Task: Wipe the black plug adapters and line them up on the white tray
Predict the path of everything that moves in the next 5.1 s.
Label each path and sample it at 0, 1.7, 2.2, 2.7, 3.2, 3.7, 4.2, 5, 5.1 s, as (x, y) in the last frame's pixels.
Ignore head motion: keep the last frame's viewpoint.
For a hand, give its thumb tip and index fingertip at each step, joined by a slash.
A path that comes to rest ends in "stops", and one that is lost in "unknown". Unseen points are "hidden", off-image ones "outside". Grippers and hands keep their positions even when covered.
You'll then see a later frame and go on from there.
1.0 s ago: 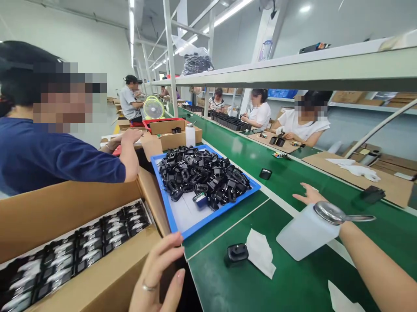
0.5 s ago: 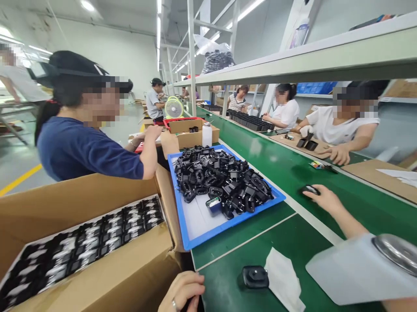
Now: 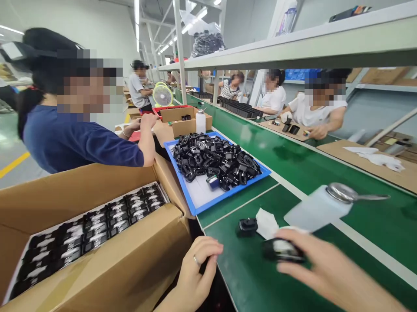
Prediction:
black plug adapter body: (283, 251) (252, 267) (252, 267) (252, 267) (252, 267) (263, 277) (265, 282) stops
black plug adapter body: (213, 182) (213, 182) (210, 181) (271, 249) (256, 246) stops
black pronged adapter cap: hidden hidden hidden hidden hidden hidden hidden (224, 192) (235, 208)
right hand: (269, 267)/(261, 250) (231, 190)/(226, 182) (214, 185)/(209, 177) (269, 255)/(261, 239) (282, 256)/(278, 243) (280, 250)/(281, 250) (290, 252)/(288, 251) (281, 237)/(272, 227) (270, 229)/(262, 212)

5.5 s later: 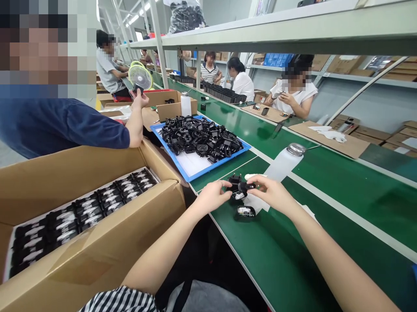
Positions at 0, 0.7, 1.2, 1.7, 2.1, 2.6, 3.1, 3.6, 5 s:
black pronged adapter cap: (244, 186) (243, 190) (239, 195) hidden hidden hidden hidden hidden hidden
black pronged adapter cap: hidden hidden hidden hidden hidden hidden (261, 195) (259, 189) (243, 207)
left hand: (232, 192)/(232, 186) (238, 205)/(234, 190) (238, 204)/(238, 192) (237, 204)/(234, 198) (237, 205)/(233, 199) (175, 146)/(178, 141) (256, 193)/(251, 186) (250, 226)/(241, 203) (240, 215)/(240, 202)
right hand: (249, 189)/(247, 186) (244, 193)/(245, 191) (243, 199)/(238, 192) (243, 200)/(238, 195) (243, 198)/(237, 198) (251, 189)/(250, 187) (255, 200)/(246, 179) (263, 189)/(261, 191) (245, 210)/(238, 200)

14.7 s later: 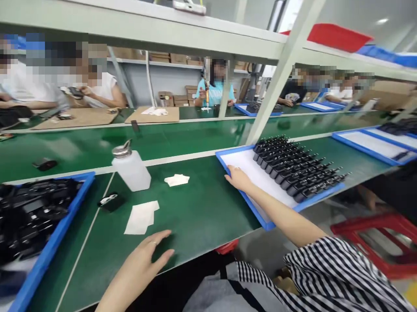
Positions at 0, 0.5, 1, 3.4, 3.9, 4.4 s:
open black adapter body: (111, 202) (111, 202) (111, 202) (109, 202) (105, 239) (81, 251)
open black adapter body: (46, 164) (46, 164) (46, 164) (122, 139) hidden hidden
left hand: (168, 249)/(168, 234) (162, 250)/(161, 238) (160, 243)/(159, 239) (111, 208)/(107, 200) (108, 239)/(101, 229) (85, 246)/(82, 234)
right hand: (226, 174)/(227, 166) (235, 162)/(234, 159) unknown

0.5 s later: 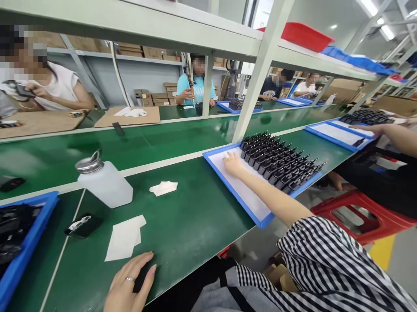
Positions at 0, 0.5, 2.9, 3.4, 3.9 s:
open black adapter body: (83, 225) (83, 225) (82, 227) (79, 275) (41, 306)
open black adapter body: (10, 184) (10, 184) (95, 149) hidden hidden
left hand: (154, 272)/(152, 256) (151, 264)/(149, 259) (84, 234)/(79, 224) (84, 274)/(72, 263) (47, 297)/(40, 282)

